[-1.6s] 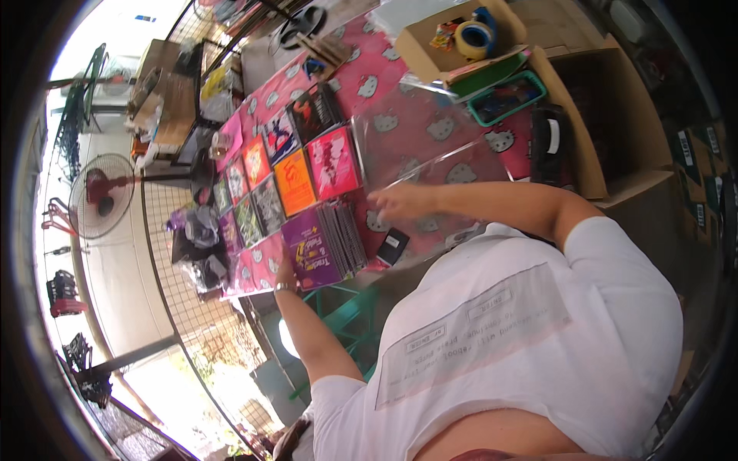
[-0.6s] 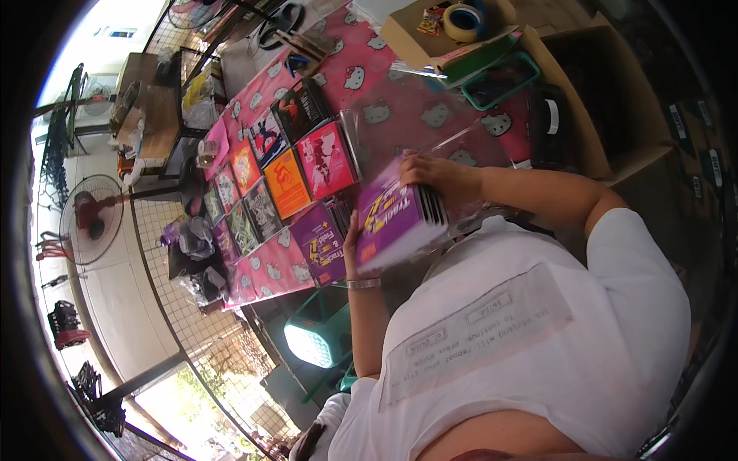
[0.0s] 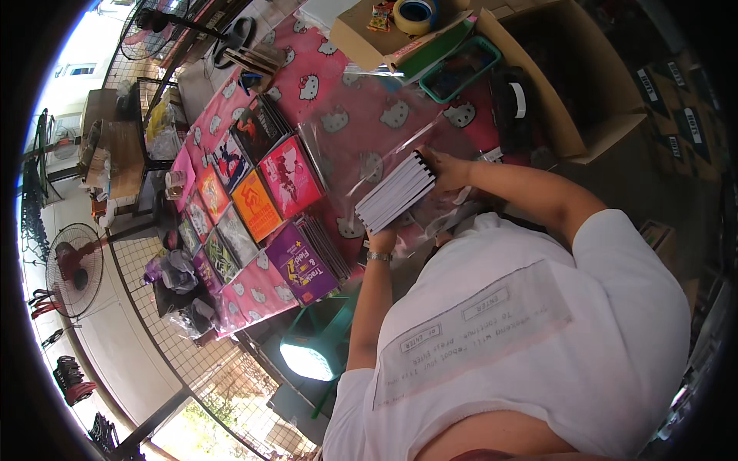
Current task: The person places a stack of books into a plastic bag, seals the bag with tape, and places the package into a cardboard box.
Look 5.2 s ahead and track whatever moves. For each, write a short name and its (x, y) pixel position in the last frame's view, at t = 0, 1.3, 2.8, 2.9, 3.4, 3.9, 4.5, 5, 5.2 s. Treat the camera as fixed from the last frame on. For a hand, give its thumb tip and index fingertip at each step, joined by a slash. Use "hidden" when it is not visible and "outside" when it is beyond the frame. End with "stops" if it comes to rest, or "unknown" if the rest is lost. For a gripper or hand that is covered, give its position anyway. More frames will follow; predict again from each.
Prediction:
stack of spiral notebooks with purple cover: (395, 191) (381, 148) (384, 147) (384, 147) (384, 149) stops
clear plastic wrapping sheet: (386, 156) (386, 156) (389, 159) (388, 156) (375, 151) (361, 146) (356, 146) (380, 141) (395, 137)
left hand: (397, 211)/(390, 199) (356, 162)/(355, 162) (320, 202)/(314, 198) (364, 199)/(355, 187) (428, 191)/(410, 163) (430, 187)/(407, 158) (430, 191)/(409, 160) (352, 147)/(348, 127) (315, 187)/(307, 180)
right hand: (428, 197)/(406, 158) (401, 139)/(426, 139) (436, 106)/(430, 105) (435, 111)/(430, 107) (397, 100)/(401, 105) (356, 144)/(356, 135) (343, 107)/(339, 104) (386, 154)/(384, 147) (381, 155)/(379, 147)

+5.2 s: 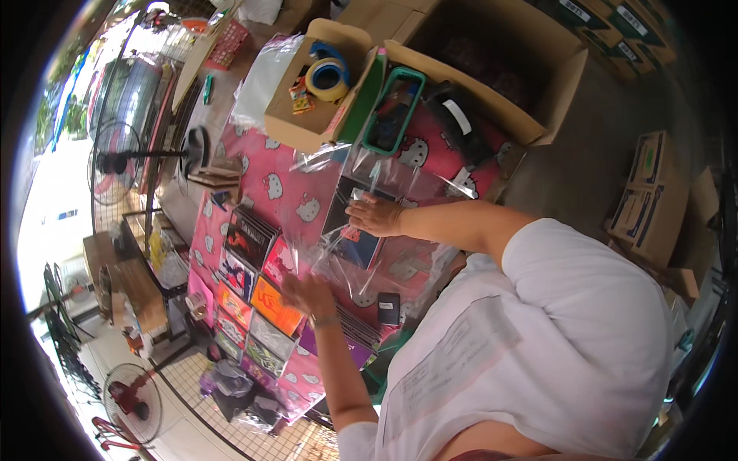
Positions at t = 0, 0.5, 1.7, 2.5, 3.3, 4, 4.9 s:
stack of spiral notebooks with purple cover: (359, 221) (358, 224) (357, 216) (361, 215) (347, 231) (368, 210) (371, 209)
clear plastic wrapping sheet: (356, 221) (357, 220) (357, 216) (360, 218) (345, 232) (365, 209) (366, 206)
left hand: (316, 279)/(306, 275) (342, 273)/(327, 266) (370, 231)/(352, 223) (390, 240)/(369, 225) (296, 234)/(314, 246) (296, 225)/(309, 209) (334, 222)/(344, 201)
right hand: (360, 226)/(355, 220) (358, 225)/(356, 221) (480, 147)/(484, 147) (372, 227)/(369, 217) (384, 264)/(339, 252) (391, 206)/(369, 166) (363, 195)/(336, 185)

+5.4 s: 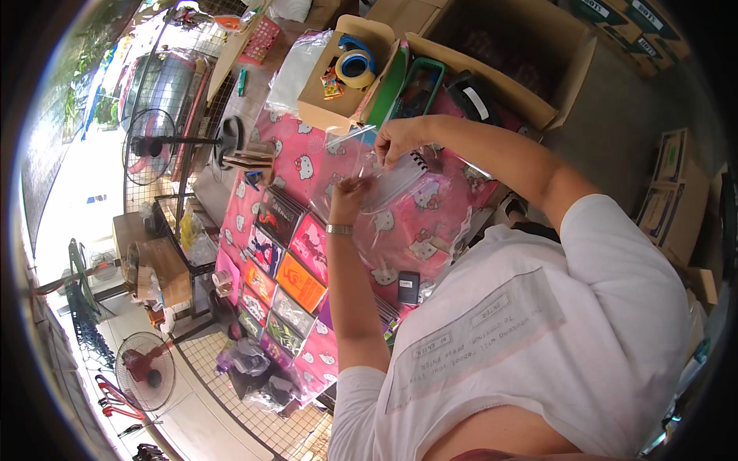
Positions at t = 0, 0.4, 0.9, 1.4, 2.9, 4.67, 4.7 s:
stack of spiral notebooks with purple cover: (393, 182) (398, 187) (391, 184) (398, 178) (370, 214) (400, 219) (401, 218)
clear plastic wrapping sheet: (389, 179) (393, 185) (388, 182) (398, 178) (378, 212) (395, 216) (396, 215)
left hand: (371, 183)/(372, 179) (378, 215)/(368, 194) (380, 198)/(365, 182) (367, 182)/(363, 175) (437, 225)/(445, 221) (390, 243)/(390, 225) (387, 242)/(390, 226)
right hand: (390, 173)/(381, 167) (410, 176)/(398, 165) (393, 177)/(397, 171) (495, 134)/(496, 137) (384, 217)/(342, 184) (422, 224)/(412, 214) (420, 225)/(412, 215)

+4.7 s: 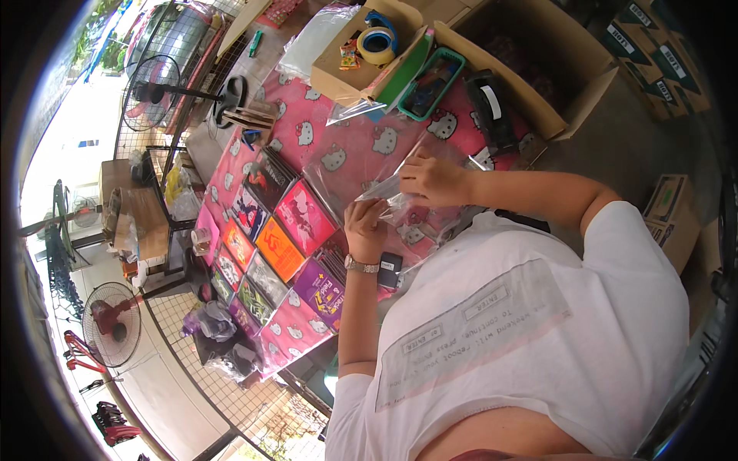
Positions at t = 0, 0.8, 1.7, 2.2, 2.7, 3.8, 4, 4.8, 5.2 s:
stack of spiral notebooks with purple cover: (398, 196) (400, 187) (395, 188) (446, 118) (552, 61) hidden hidden hidden hidden
clear plastic wrapping sheet: (393, 192) (400, 185) (395, 188) (446, 118) (552, 61) hidden hidden hidden hidden
stack of spiral notebooks with purple cover: (322, 289) (322, 289) (322, 289) (322, 289) (322, 289) (324, 296) (334, 300) (386, 207) (396, 214)
left hand: (379, 218)/(385, 202) (382, 195)/(369, 187) (370, 189)/(351, 172) (430, 148)/(414, 101) (365, 193)/(350, 181) (317, 303)/(325, 302) (330, 315)/(339, 308) (404, 238)/(380, 220) (409, 233)/(402, 222)
right hand: (415, 206)/(409, 195) (504, 136)/(505, 141) (404, 170)/(400, 160) (472, 143)/(460, 93) (551, 48)/(552, 31) (348, 297)/(356, 270) (358, 298)/(362, 271) (420, 210)/(401, 175) (433, 215)/(409, 180)

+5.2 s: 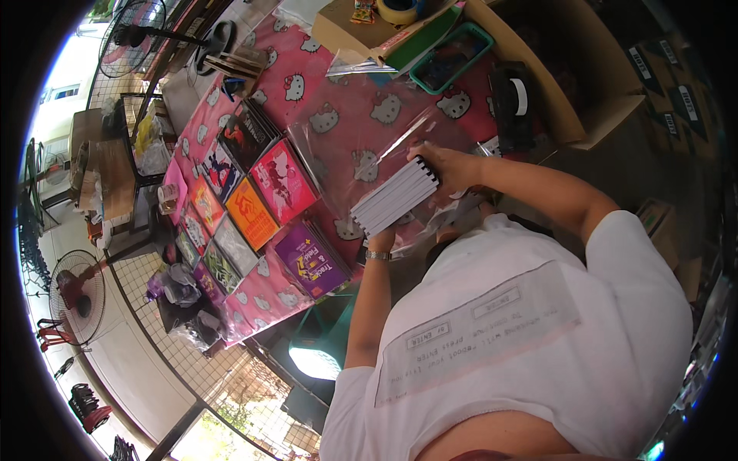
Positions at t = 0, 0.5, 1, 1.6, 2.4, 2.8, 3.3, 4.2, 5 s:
stack of spiral notebooks with purple cover: (394, 197) (389, 168) (372, 151) (371, 154) (375, 151) (375, 151) (375, 151) (371, 155) (377, 155)
clear plastic wrapping sheet: (386, 156) (386, 156) (386, 156) (386, 156) (389, 176) (390, 168) (387, 163) (374, 161) (376, 158)
left hand: (396, 212)/(389, 199) (373, 206)/(366, 178) (345, 162)/(342, 161) (340, 172)/(336, 170) (384, 254)/(348, 242) (372, 218)/(371, 210) (423, 211)/(421, 187) (422, 192)/(397, 169) (404, 185)/(392, 168)
right hand: (432, 201)/(412, 159) (410, 173)/(419, 132) (396, 136)/(418, 148) (419, 235)/(408, 220) (382, 205)/(380, 195) (432, 172)/(432, 169) (432, 112)/(431, 110) (347, 159)/(341, 146) (338, 104)/(327, 101)

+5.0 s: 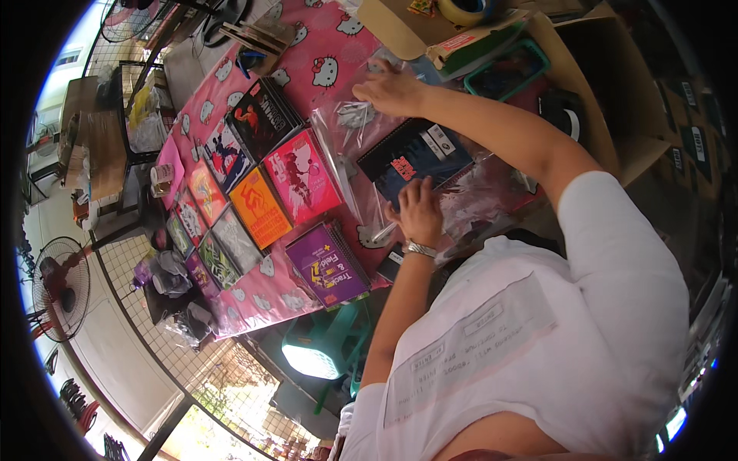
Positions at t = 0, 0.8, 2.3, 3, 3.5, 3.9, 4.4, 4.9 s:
stack of spiral notebooks with purple cover: (414, 163) (413, 165) (403, 159) (409, 157) (400, 168) (444, 116) (470, 159) (468, 161)
clear plastic wrapping sheet: (409, 164) (395, 163) (391, 156) (399, 157) (386, 164) (416, 113) (436, 148) (437, 145)
left hand: (437, 197)/(427, 178) (412, 186)/(392, 156) (420, 192)/(392, 159) (435, 193)/(415, 169) (354, 149)/(339, 144) (349, 99)/(395, 85) (402, 159)/(427, 138) (425, 140)/(426, 127)
right hand: (376, 100)/(364, 95) (412, 171)/(407, 165) (559, 192)/(559, 191) (434, 172)/(436, 158) (407, 219)/(377, 190) (452, 162)/(477, 112) (522, 143)/(492, 107) (479, 152)/(467, 132)

